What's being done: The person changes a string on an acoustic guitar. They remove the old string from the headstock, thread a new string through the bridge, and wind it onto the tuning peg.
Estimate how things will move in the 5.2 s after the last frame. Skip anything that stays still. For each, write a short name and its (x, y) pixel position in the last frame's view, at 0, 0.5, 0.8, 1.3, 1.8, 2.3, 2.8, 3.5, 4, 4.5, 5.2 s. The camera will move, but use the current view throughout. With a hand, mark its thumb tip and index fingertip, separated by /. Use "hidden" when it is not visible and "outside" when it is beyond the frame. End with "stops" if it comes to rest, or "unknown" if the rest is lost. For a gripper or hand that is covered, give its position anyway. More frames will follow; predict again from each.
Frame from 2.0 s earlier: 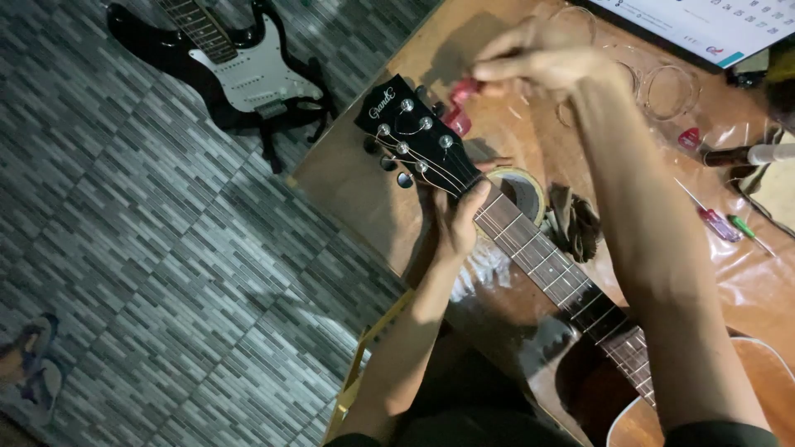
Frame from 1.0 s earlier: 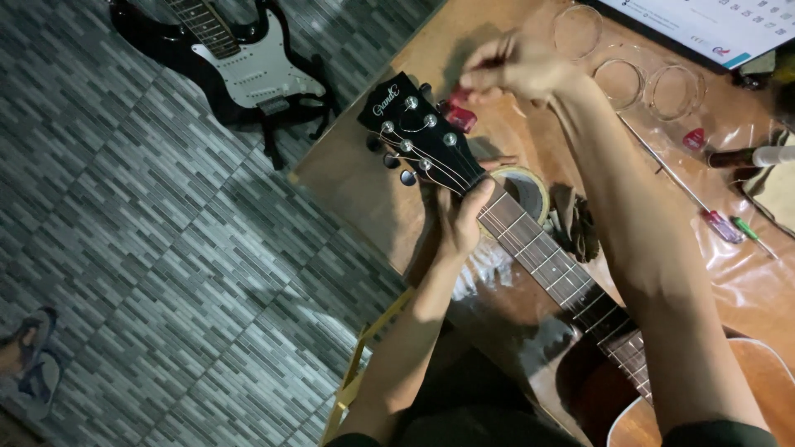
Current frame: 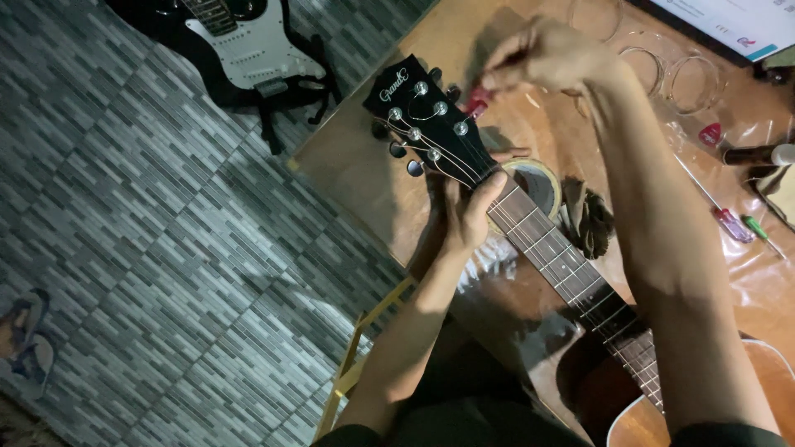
acoustic guitar: (640, 360) (640, 361) (650, 367) (666, 375) (668, 378) (684, 384) (685, 378) (692, 419) stops
red string winder: (478, 98) (470, 94) (496, 118) (494, 114) (505, 64) (550, 84) stops
thin metal guitar string: hidden hidden hidden hidden hidden hidden (498, 173) outside outside outside outside
left hand: (497, 176)/(519, 158) (496, 175)/(510, 155) (497, 174)/(516, 158) (497, 175)/(518, 156) (494, 175)/(516, 159) (504, 179)/(489, 176) (502, 191)/(496, 186) outside outside outside outside
right hand: (487, 85)/(484, 89) (477, 72)/(473, 70) (529, 114)/(511, 118) (517, 109)/(511, 111) (532, 54)/(535, 55) (488, 147)/(485, 138) (488, 175)/(488, 167) outside outside outside outside

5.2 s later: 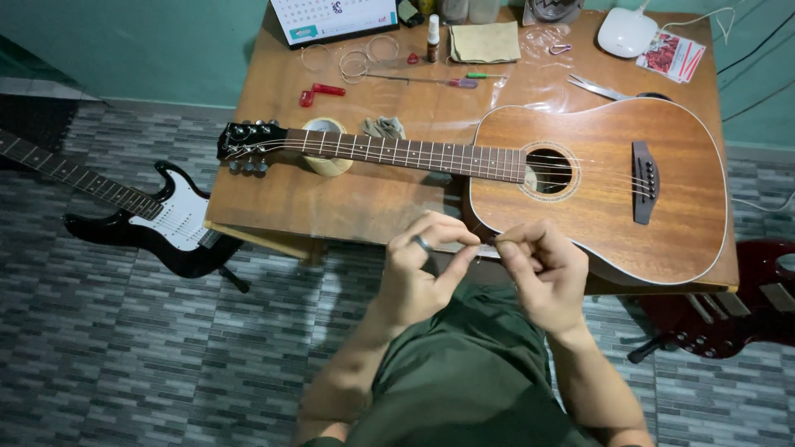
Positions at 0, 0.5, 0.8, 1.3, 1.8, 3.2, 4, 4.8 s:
thin metal guitar string: (487, 245) (481, 245) (471, 249) (473, 247) (472, 252) (464, 255) (308, 211) (371, 151)
left hand: (473, 242)/(477, 241) (481, 239)/(476, 240) (468, 231)/(468, 236) (464, 244)/(458, 248) (463, 254)/(467, 253) (451, 258)/(457, 258) (140, 227)/(142, 232) (218, 117)/(216, 120)
right hand: (506, 243)/(500, 244) (490, 243)/(483, 243) (478, 259)/(471, 253) (483, 247)/(478, 247) (480, 258)/(468, 252) (472, 262)/(464, 256) (517, 181)/(513, 175) (536, 78)/(524, 77)

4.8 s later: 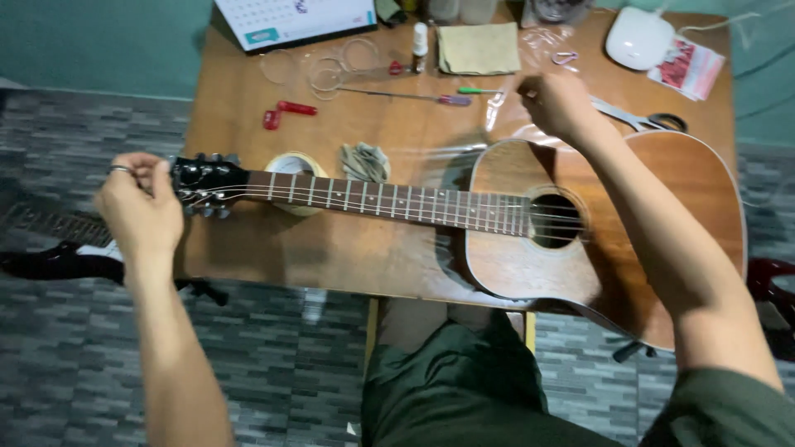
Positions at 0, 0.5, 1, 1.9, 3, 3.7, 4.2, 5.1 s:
small green screwdriver: (476, 91) (524, 59) (721, 282) (688, 216) (673, 218) (677, 198) (658, 110) (526, 109)
thin metal guitar string: (348, 186) (415, 172) (498, 155) (589, 186) (569, 187) (559, 187) (537, 175) (476, 162)
left hand: (158, 162)/(155, 166) (225, 119)/(223, 116) (376, 96)/(381, 68) (596, 167)/(601, 180) (565, 172)/(572, 180) (560, 176)/(569, 184) (534, 165)/(545, 173) (360, 117)/(380, 116)
right hand: (535, 97)/(521, 93) (538, 80)/(529, 70) (724, 289)/(720, 283) (678, 223)/(677, 219) (668, 246)/(668, 228) (661, 203)/(664, 204) (628, 114)/(638, 135) (626, 213)/(621, 190)

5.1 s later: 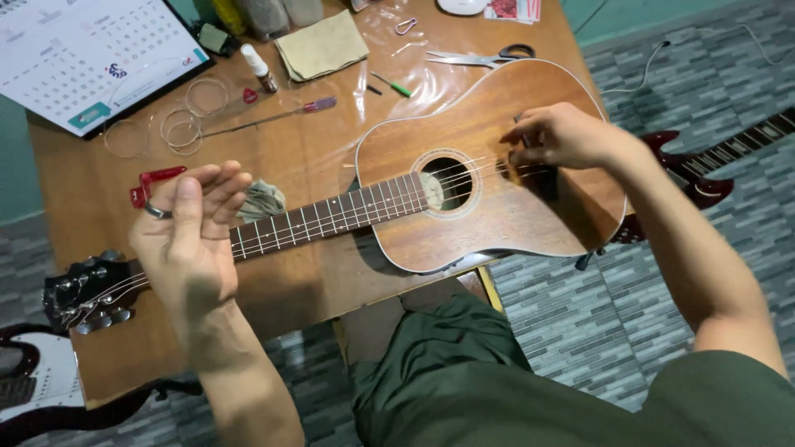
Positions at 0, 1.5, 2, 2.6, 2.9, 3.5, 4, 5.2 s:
thin metal guitar string: (348, 168) (350, 386) (385, 395) (385, 415) (302, 359) (301, 252) (318, 299) (360, 351)
left hand: (191, 180)/(214, 170) (320, 395)/(344, 388) (343, 400)/(358, 375) outside (235, 363)/(294, 357) (145, 245)/(170, 256) (211, 272)/(242, 281) (269, 324)/(291, 358)
right hand: (512, 153)/(501, 134) (472, 267)/(444, 275) (454, 310)/(423, 288) (421, 396)/(404, 374) (530, 340)/(449, 266) (375, 321)/(352, 275) (376, 259)/(354, 273) (423, 295)/(383, 261)

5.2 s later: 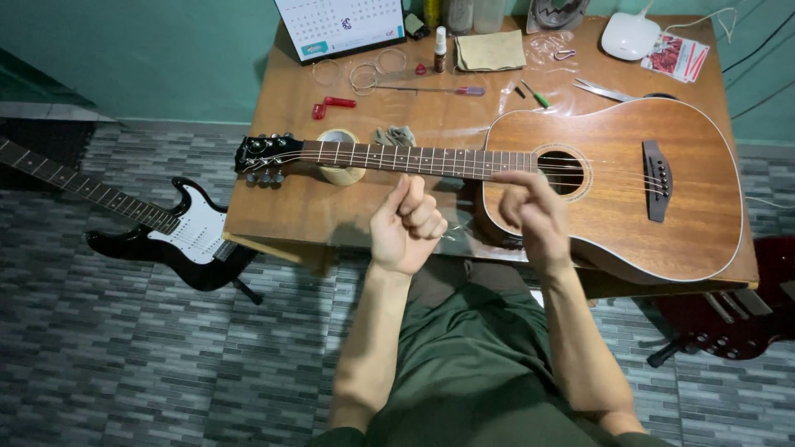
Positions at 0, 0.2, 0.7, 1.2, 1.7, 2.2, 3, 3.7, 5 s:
thin metal guitar string: (455, 228) (455, 254) (462, 208) (486, 219) (469, 223) (438, 238) (470, 210) (471, 244) (479, 273)
left hand: (404, 177)/(405, 211) (412, 194)/(407, 226) (416, 203)/(405, 231) (476, 239)/(468, 192) (462, 196)/(469, 212) (424, 169)/(421, 191) (458, 191)/(451, 215) (462, 183)/(456, 212) (479, 204)/(489, 221)
right hand: (523, 199)/(499, 171) (574, 173)/(527, 159) (504, 197)/(498, 194) (492, 206)/(488, 206) (508, 189)/(498, 184) (452, 256)/(437, 261) (480, 202)/(478, 191) (471, 213)/(474, 203) (511, 215)/(505, 219)

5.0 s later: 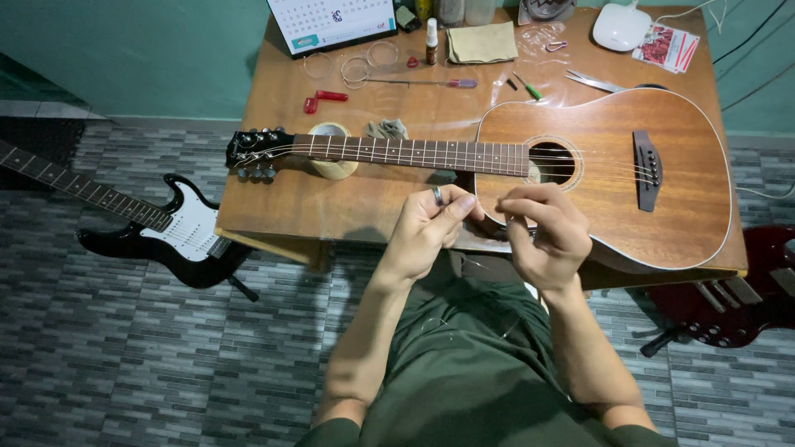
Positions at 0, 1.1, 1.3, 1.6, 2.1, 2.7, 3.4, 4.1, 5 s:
left hand: (472, 193)/(482, 210) (476, 188)/(484, 189) (478, 189)/(487, 193) (474, 188)/(482, 191) (496, 199)/(496, 187) (469, 194)/(473, 201) (493, 195)/(496, 189) (480, 202)/(483, 205) (474, 198)/(476, 202)
right hand: (503, 204)/(498, 208) (483, 220)/(484, 210) (484, 217)/(480, 208) (498, 201)/(500, 182) (499, 204)/(500, 191) (483, 217)/(488, 193) (497, 211)/(489, 210) (497, 206)/(493, 210) (491, 216)/(504, 198)

